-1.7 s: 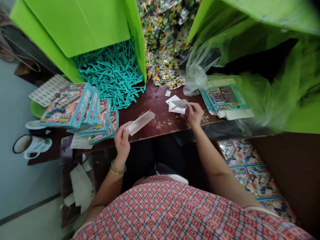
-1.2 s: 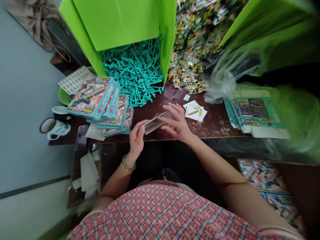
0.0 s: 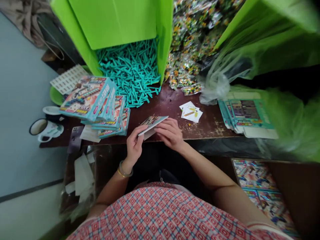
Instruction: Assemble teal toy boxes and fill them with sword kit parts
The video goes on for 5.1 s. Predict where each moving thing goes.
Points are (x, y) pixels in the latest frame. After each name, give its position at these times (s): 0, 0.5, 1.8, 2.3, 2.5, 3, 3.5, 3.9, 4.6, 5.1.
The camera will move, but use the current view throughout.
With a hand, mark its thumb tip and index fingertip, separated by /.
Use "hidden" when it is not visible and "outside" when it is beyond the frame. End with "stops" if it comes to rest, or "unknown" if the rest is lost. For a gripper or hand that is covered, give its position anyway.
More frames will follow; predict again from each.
teal toy box: (151, 125) (150, 121) (148, 121) (148, 121) (148, 121) (148, 121) (148, 121) (149, 122) (155, 156) (156, 139)
bag of colorful small bricks: hidden hidden (153, 118) (151, 121) (151, 122) (164, 123) (151, 131) (176, 121) hidden hidden
teal plastic stick: hidden hidden (154, 120) (151, 122) (151, 122) (162, 124) (150, 129) (181, 124) hidden hidden
black studded sword piece: hidden hidden hidden hidden hidden (210, 111) (160, 133) (188, 124) (158, 142) hidden
large clear plastic bag: (218, 81) (218, 81) (227, 69) (217, 80) stops
left hand: (143, 132)/(148, 128) (157, 138)/(159, 130) (154, 114)/(156, 112) (151, 117)/(151, 113) (152, 117)/(150, 113) (162, 118)/(164, 118) (156, 130)/(155, 127) (166, 143)/(165, 128) (148, 132)/(151, 136) (135, 125)/(142, 131)
right hand: (161, 130)/(157, 127) (190, 87)/(190, 85) (211, 93)/(210, 97) (223, 75)/(225, 76) (230, 82)/(232, 84) (215, 116)/(213, 112) (161, 134)/(163, 127) (186, 128)/(186, 125) (163, 146)/(156, 139) (163, 141)/(159, 127)

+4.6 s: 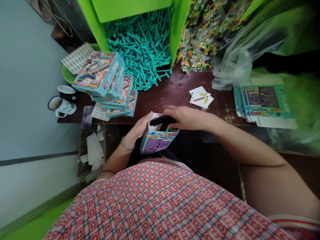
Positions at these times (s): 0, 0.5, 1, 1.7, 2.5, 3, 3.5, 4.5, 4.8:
teal toy box: (159, 137) (162, 120) (164, 106) (161, 109) (163, 99) (82, 66) (85, 63) stops
teal toy box: (265, 101) (265, 101) (265, 101) (265, 101) (265, 101) (265, 101) (256, 98) (161, 120) (158, 132)
left hand: (154, 112)/(157, 118) (142, 103)/(149, 110) (155, 103)/(154, 97) (154, 105)/(160, 100) (146, 120)/(138, 108) (105, 85)/(93, 68) (136, 108)/(136, 99) (155, 116)/(144, 106) (152, 117)/(146, 109)
right hand: (168, 126)/(161, 119) (169, 118)/(165, 105) (179, 93)/(167, 90) (165, 103)/(159, 100) (193, 99)/(197, 74) (200, 112)/(194, 108) (241, 108)/(243, 105) (171, 115)/(167, 110) (174, 119)/(174, 109)

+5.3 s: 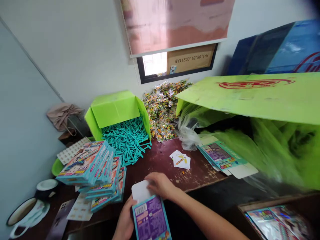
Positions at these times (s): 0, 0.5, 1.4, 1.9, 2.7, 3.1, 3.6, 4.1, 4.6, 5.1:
teal toy box: (150, 217) (155, 221) (155, 225) (154, 224) (148, 182) (146, 181) (144, 176) (140, 182) (144, 182) (145, 185)
white sword sticker card: hidden hidden hidden hidden hidden hidden hidden (181, 163) (191, 176) (193, 179)
bunch of white sword sticker cards: (181, 160) (181, 160) (181, 160) (181, 160) (181, 160) (181, 160) (181, 160) (183, 161) (192, 177) (194, 180)
left hand: (138, 200)/(140, 190) (140, 198)/(141, 194) (143, 197)/(146, 197) (143, 202)/(145, 203) (122, 183)/(129, 176) (164, 206)/(157, 185) (141, 185)/(145, 177) (132, 190)/(137, 183) (136, 189)/(141, 182) (137, 194)/(143, 187)
right hand: (149, 190)/(145, 183) (150, 188)/(145, 184) (153, 203)/(147, 202) (161, 202)/(159, 198) (152, 197)/(151, 176) (160, 155)/(159, 151) (162, 149)/(159, 148) (174, 167)/(175, 161) (189, 184)/(188, 176) (196, 190)/(191, 184)

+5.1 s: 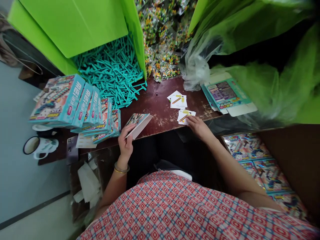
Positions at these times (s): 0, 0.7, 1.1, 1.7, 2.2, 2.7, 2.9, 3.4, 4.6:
white sword sticker card: (186, 117) (186, 107) (165, 115) hidden hidden hidden hidden hidden hidden
large clear plastic bag: (197, 67) (197, 67) (197, 67) (197, 67) (199, 59) (215, 58) stops
left hand: (130, 133)/(136, 127) (126, 131)/(132, 125) (122, 126)/(131, 122) (124, 127)/(132, 123) (148, 136)/(148, 127) (149, 132)/(149, 124) (150, 132)/(149, 124) (151, 132)/(149, 125) (126, 128)/(131, 123)
right hand: (187, 124)/(183, 120) (190, 106)/(190, 108) (168, 109)/(163, 111) (157, 97)/(155, 97) (184, 56)/(180, 63) (192, 68)/(193, 68) (187, 72)/(191, 70) (180, 67)/(183, 66) (171, 105)/(170, 103)

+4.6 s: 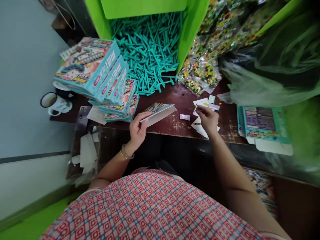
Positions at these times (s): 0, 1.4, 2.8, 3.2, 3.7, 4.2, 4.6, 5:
teal toy box: (158, 113) (157, 112) (157, 112) (157, 112) (157, 112) (157, 112) (158, 113) (156, 128)
bag of colorful small bricks: hidden hidden (170, 117) (176, 125) (174, 127) (156, 125) (186, 128) (201, 140)
teal plastic stick: hidden hidden (170, 124) (173, 127) (168, 130) (162, 134) (192, 136) (215, 150)
black studded sword piece: hidden hidden hidden outside (178, 137) (170, 132) (199, 134) (225, 145)
right hand: (197, 110)/(197, 107) (161, 97)/(157, 96) outside outside (175, 119)/(176, 121) (176, 135)/(171, 130) (199, 133)/(201, 130) (227, 145)/(227, 138)

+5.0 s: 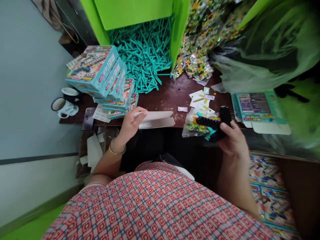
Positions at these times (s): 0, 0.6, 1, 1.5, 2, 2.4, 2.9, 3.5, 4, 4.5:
teal toy box: (155, 120) (159, 144) (161, 138) (160, 130) (161, 136) (156, 135) (157, 137) (158, 139) (157, 141) (143, 99)
bag of colorful small bricks: (196, 124) (185, 134) (152, 131) hidden hidden hidden hidden hidden hidden hidden
teal plastic stick: (209, 131) (193, 137) hidden hidden hidden hidden hidden hidden hidden hidden
black studded sword piece: (217, 125) (210, 132) (163, 129) hidden hidden hidden hidden hidden hidden hidden
left hand: (149, 114)/(150, 116) (152, 137)/(152, 136) (152, 122)/(155, 110) (147, 118)/(154, 117) (144, 130)/(144, 119) (147, 128)/(150, 117) (150, 124)/(153, 116) (150, 135)/(152, 127) (154, 135)/(154, 131) (116, 128)/(104, 118)
right hand: (217, 123)/(218, 119) (205, 137)/(212, 126) (162, 138)/(156, 124) (159, 137)/(152, 135) (175, 123)/(164, 122) (164, 124)/(157, 120) (159, 124)/(153, 121) (161, 134)/(156, 132) (165, 137)/(160, 132) (191, 120)/(192, 105)

